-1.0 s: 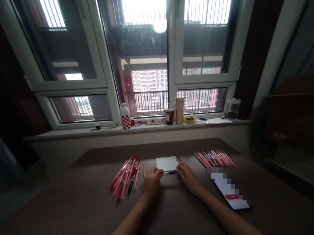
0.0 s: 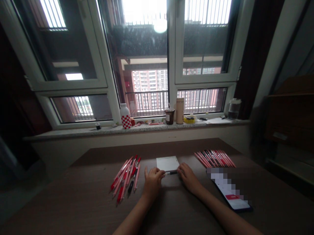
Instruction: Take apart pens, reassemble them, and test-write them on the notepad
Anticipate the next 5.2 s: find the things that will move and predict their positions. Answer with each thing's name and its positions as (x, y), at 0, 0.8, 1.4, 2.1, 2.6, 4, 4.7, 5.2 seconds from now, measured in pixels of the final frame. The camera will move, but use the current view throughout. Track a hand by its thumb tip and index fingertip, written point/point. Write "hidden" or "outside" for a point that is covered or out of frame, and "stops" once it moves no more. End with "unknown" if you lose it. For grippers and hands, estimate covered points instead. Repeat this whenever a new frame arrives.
black gel pen: (170, 172) (170, 172) (170, 171) (170, 172) (169, 172) (185, 170) stops
right hand: (178, 168)/(178, 173) (178, 168)/(177, 173) (179, 168)/(179, 173) (175, 173)/(172, 167) (176, 173)/(169, 171) (194, 159)/(188, 169) stops

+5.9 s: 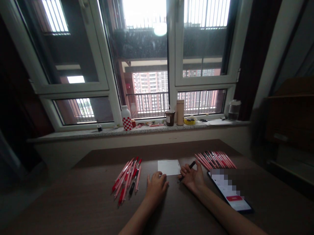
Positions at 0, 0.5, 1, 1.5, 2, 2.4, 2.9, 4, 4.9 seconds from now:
small white spiral notepad: (169, 168) (169, 168) (169, 168) (169, 168) (168, 168) (166, 169) (168, 173) (174, 183) (174, 183)
left hand: (166, 182)/(167, 177) (166, 182)/(167, 177) (166, 182)/(167, 177) (166, 182)/(167, 177) (166, 182)/(168, 178) (165, 180)/(166, 177) (163, 179)/(165, 180) (169, 187)/(171, 182) (169, 186)/(171, 182)
right hand: (195, 160)/(192, 171) (194, 159)/(191, 171) (195, 159)/(191, 171) (194, 159)/(191, 171) (190, 161)/(189, 167) (180, 169)/(183, 163) (178, 168)/(182, 169) (178, 172)/(178, 171) (178, 173)/(176, 172)

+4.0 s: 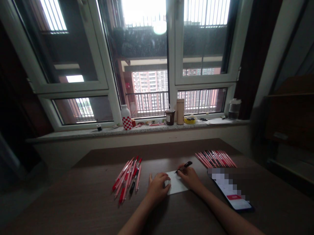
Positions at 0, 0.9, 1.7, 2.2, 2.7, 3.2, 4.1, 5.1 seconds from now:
small white spiral notepad: (175, 182) (174, 182) (175, 183) (174, 183) (175, 182) (173, 178) (170, 172) (169, 172)
left hand: (169, 186)/(171, 181) (170, 185)/(171, 181) (170, 186)/(171, 181) (170, 186)/(172, 181) (170, 185)/(171, 182) (169, 184)/(169, 178) (164, 179)/(165, 173) (165, 180)/(166, 176)
right hand: (178, 171)/(178, 171) (178, 172)/(176, 171) (178, 172)/(177, 171) (179, 172)/(178, 171) (180, 171)/(179, 171) (180, 167)/(180, 167) (186, 163)/(185, 165) (198, 157)/(193, 171)

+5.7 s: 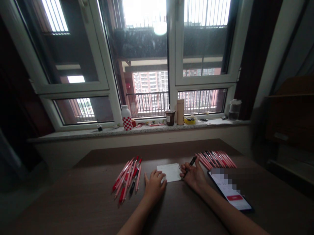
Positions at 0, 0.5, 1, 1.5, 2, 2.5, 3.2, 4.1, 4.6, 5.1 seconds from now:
black gel pen: (189, 168) (184, 164) (173, 174) (173, 177) (174, 179) (177, 173) (188, 162) (197, 158) (198, 157) (201, 156)
left hand: (165, 181)/(166, 176) (164, 180)/(166, 175) (166, 178)/(165, 168) (164, 178)/(167, 176) (163, 178)/(167, 176) (168, 173)/(171, 171) (181, 161)/(183, 157) (183, 163)/(185, 161) stops
right hand: (198, 157)/(191, 170) (184, 163)/(180, 162) (178, 176)/(172, 173) (177, 179)/(172, 176) (181, 182)/(174, 179) (184, 175)/(180, 174) (198, 167)/(192, 165) (202, 166)/(197, 165) (205, 164)/(200, 166) (207, 163)/(204, 164)

